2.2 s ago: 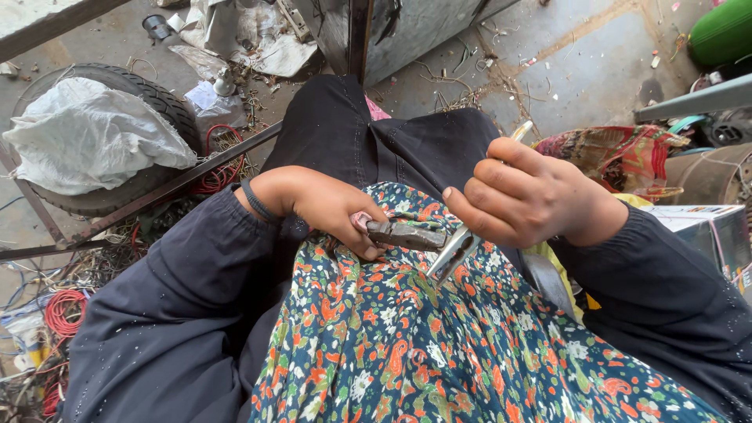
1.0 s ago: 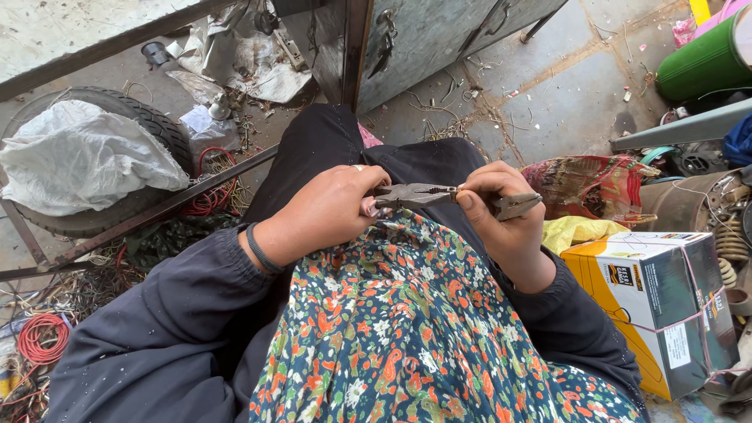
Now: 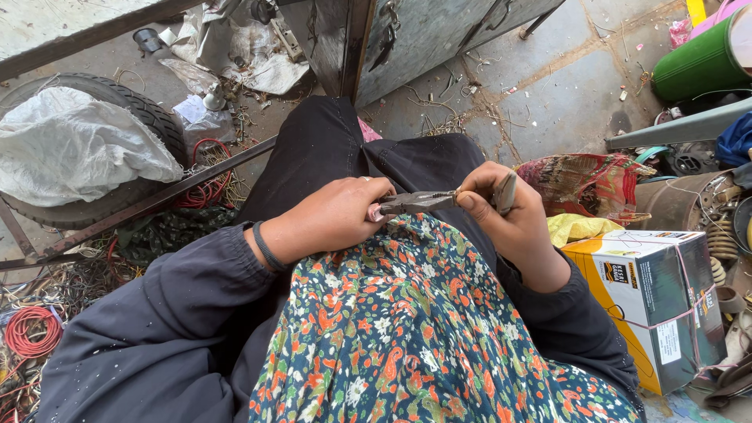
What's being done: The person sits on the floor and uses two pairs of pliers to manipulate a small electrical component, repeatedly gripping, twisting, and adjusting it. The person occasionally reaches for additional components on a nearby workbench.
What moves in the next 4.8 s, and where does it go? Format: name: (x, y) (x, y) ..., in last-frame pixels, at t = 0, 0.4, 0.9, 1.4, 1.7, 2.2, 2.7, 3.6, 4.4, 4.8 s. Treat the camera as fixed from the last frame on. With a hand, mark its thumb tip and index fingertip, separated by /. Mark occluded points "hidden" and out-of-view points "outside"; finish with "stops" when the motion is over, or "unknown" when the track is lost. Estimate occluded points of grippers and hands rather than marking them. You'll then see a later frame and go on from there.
dark pliers with pink-red handles: (409, 202) (411, 200) (411, 199) (410, 199) (404, 173) (376, 132) (397, 155) (399, 227) (380, 221) (382, 223)
silver bare-metal pliers: (504, 195) (502, 186) (494, 196) (490, 200) (512, 172) (420, 196) (468, 167) (474, 246) (444, 266) (444, 266)
small electrical component with wire: (456, 195) (458, 188) (459, 188) (458, 188) (449, 156) (412, 100) (441, 134) (447, 244) hidden hidden
left hand: (387, 212)/(388, 199) (398, 215)/(392, 201) (401, 221)/(396, 202) (401, 219)/(396, 203) (394, 198)/(386, 186) (382, 155)/(376, 141) (396, 178)/(391, 163) (383, 236)/(395, 216) (344, 208)/(380, 193) (343, 209)/(377, 189)
right hand: (462, 197)/(464, 194) (460, 196)/(464, 176) (457, 202)/(458, 179) (457, 201)/(458, 177) (486, 175)/(477, 160) (416, 219)/(398, 205) (475, 182)/(450, 164) (501, 254)/(459, 254) (479, 276)/(446, 291) (464, 280)/(431, 268)

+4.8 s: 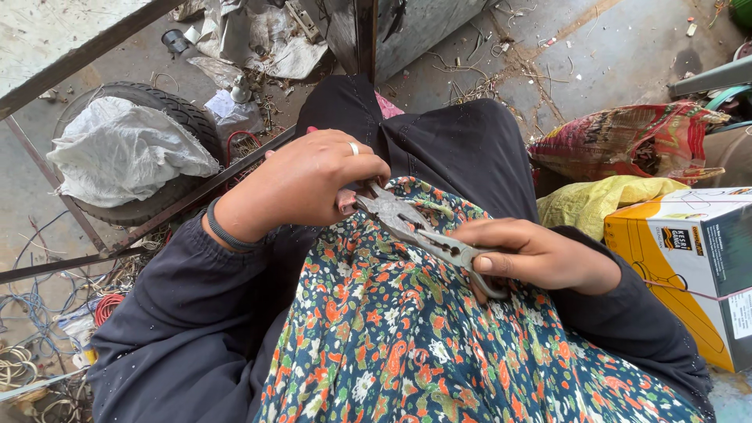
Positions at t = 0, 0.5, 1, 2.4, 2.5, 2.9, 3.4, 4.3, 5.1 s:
dark pliers with pink-red handles: (390, 211) (396, 203) (416, 198) (430, 209) (429, 210) (425, 216) (415, 185) (349, 122) (369, 124)
silver bare-metal pliers: (458, 253) (431, 247) (530, 208) (492, 202) (492, 202) (486, 209) (510, 168) (450, 188) (427, 189)
small electrical component with wire: hidden hidden (466, 199) hidden hidden hidden (455, 171) (354, 85) (380, 80)
left hand: (350, 199)/(382, 176) (360, 195)/(383, 173) (410, 217)/(410, 198) (420, 231)/(423, 201) (419, 229)/(419, 202) (413, 222)/(415, 205) (403, 201)/(403, 186) (377, 149)/(371, 146) (391, 169)/(389, 165)
right hand: (480, 267)/(446, 254) (451, 259)/(446, 240) (473, 237)/(504, 209) (490, 214)/(482, 194) (491, 215)/(482, 197) (492, 221)/(479, 205) (513, 184)/(499, 166) (465, 204)/(453, 191) (419, 206)/(408, 186)

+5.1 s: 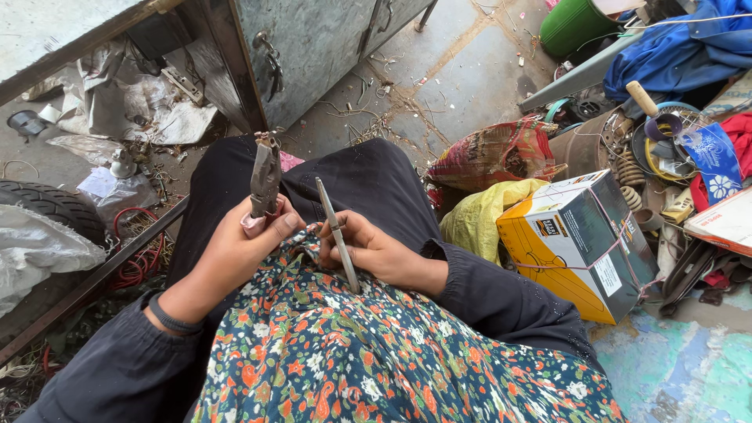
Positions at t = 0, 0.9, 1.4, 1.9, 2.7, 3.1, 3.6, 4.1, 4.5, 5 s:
dark pliers with pink-red handles: (264, 180) (287, 189) (306, 203) (329, 226) (328, 242) (332, 254) (329, 286) (328, 239) (326, 240) (346, 254)
silver bare-metal pliers: (336, 230) (371, 193) (379, 217) (380, 221) (389, 228) (401, 238) (406, 268) (408, 238) (424, 241) (438, 247)
small electrical component with wire: (267, 137) (292, 142) (321, 161) (361, 197) hidden hidden hidden (379, 226) (378, 225) (395, 242)
left hand: (295, 219)/(293, 214) (313, 250)/(303, 229) (319, 244)/(308, 236) (325, 253)/(314, 242) (309, 262)/(306, 244) (315, 275)/(309, 260) (307, 311)/(303, 295) (295, 257)/(296, 233) (302, 261)/(301, 233) (320, 276)/(317, 250)
right hand: (331, 248)/(317, 230) (371, 220)/(349, 186) (374, 248)/(357, 206) (381, 253)/(369, 205) (390, 251)/(385, 240) (402, 261)/(408, 250) (403, 286)/(394, 265) (406, 280)/(395, 224) (397, 242)/(404, 230) (394, 264)/(387, 230)

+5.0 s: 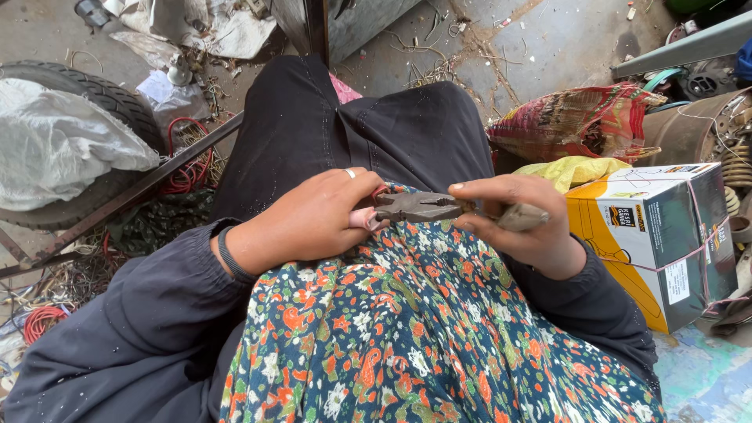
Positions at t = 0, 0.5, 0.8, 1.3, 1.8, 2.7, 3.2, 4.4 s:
dark pliers with pink-red handles: (407, 208) (408, 216) (407, 222) (401, 212) (402, 208) (313, 104) (304, 103) (403, 205)
silver bare-metal pliers: (515, 219) (519, 218) (521, 225) (514, 222) (501, 216) (393, 210) (402, 225) (468, 174)
small electrical component with wire: (464, 204) (463, 214) (461, 212) (458, 210) (455, 207) (340, 55) (326, 58) (457, 175)
left hand: (375, 226)/(376, 199) (387, 240)/(390, 211) (385, 244)/(397, 213) (383, 241)/(403, 184) (383, 233)/(402, 193) (331, 141)/(324, 131) (322, 142)/(312, 138) (394, 250)/(389, 243)
right hand: (459, 228)/(460, 190) (459, 232)/(458, 200) (457, 239)/(457, 209) (461, 222)/(452, 196) (451, 219)/(445, 192) (409, 237)/(393, 222) (436, 237)/(419, 238) (488, 209)/(466, 193)

